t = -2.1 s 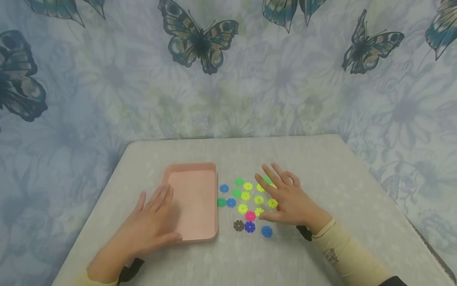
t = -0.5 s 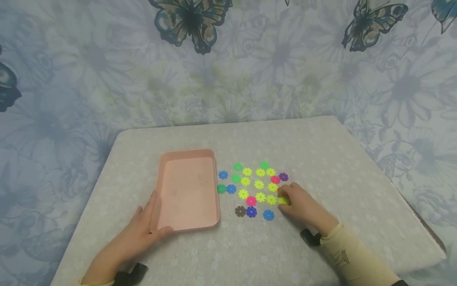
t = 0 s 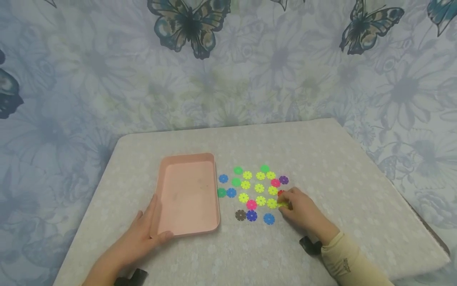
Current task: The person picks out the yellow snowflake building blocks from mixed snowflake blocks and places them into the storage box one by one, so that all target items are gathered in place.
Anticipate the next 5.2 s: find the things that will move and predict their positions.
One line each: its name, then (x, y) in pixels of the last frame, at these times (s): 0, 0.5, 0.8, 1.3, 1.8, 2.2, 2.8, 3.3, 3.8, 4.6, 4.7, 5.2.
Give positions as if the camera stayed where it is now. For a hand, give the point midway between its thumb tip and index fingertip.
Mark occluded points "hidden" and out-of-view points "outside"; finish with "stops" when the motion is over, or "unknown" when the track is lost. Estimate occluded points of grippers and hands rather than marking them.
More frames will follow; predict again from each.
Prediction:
yellow snowflake block: (283, 205) (284, 206) (284, 207) (285, 205) (284, 199) (266, 176) (189, 163) (185, 170) stops
right hand: (274, 207) (275, 208) (275, 209) (276, 206) (275, 200) (256, 177) (181, 163) (177, 171) (182, 172) (181, 164) (181, 160) (236, 165)

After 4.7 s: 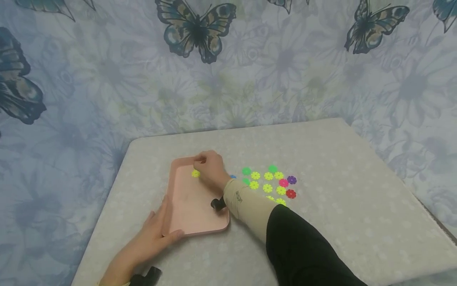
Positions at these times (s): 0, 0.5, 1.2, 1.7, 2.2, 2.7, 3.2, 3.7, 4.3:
right hand: (190, 161) (244, 166) (271, 185) (270, 201) (272, 204) (274, 203) (274, 204) (275, 203) (278, 206)

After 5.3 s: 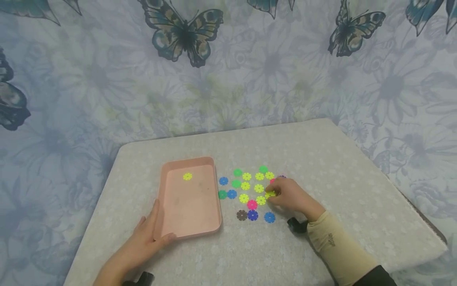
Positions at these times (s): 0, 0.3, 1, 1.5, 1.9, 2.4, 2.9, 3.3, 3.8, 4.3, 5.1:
yellow snowflake block: (270, 194) (244, 182) (184, 179) (185, 189) (185, 188) (184, 187) stops
right hand: (260, 196) (233, 184) (177, 180) (179, 189) (180, 187) (181, 187) (180, 180) (194, 167) (234, 172) (250, 185) (250, 202)

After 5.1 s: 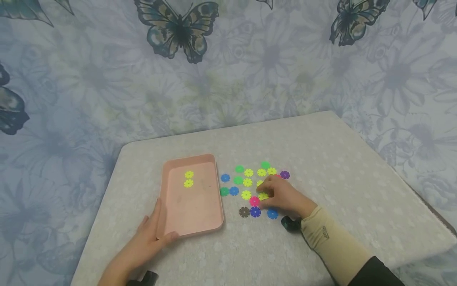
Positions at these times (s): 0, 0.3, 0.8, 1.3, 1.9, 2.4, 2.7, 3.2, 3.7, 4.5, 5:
yellow snowflake block: (264, 196) (262, 196) (262, 196) (263, 196) (264, 197) (264, 199) (264, 198) (264, 194) (260, 183) (213, 174) (183, 178)
right hand: (252, 199) (252, 200) (252, 199) (252, 198) (253, 201) (254, 202) (255, 201) (255, 196) (252, 185) (205, 176) (176, 178)

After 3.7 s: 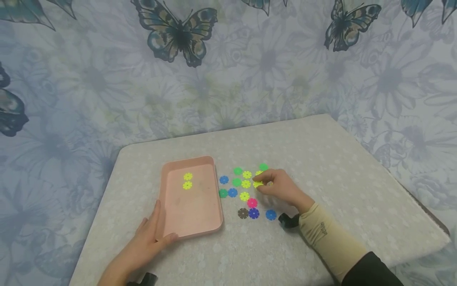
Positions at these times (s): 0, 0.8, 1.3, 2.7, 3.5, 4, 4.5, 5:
yellow snowflake block: (258, 184) (211, 175) (182, 179) (183, 197) (187, 196) stops
right hand: (250, 186) (203, 177) (175, 179) (177, 198) (179, 193) (192, 172) (232, 177) (235, 187)

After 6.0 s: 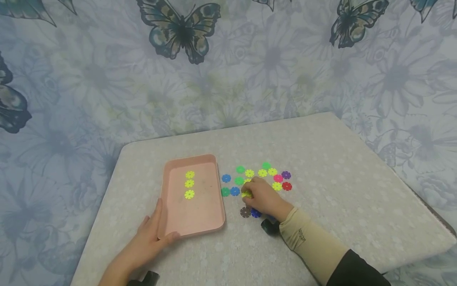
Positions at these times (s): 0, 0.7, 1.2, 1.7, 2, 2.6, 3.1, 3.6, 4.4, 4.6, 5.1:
yellow snowflake block: (246, 195) (245, 194) (245, 195) (246, 195) (246, 195) (245, 195) (243, 191) (194, 181) (186, 200) (187, 205) (188, 208)
right hand: (237, 196) (237, 197) (237, 198) (236, 197) (237, 197) (236, 198) (233, 192) (186, 182) (180, 205) (183, 208) (184, 208)

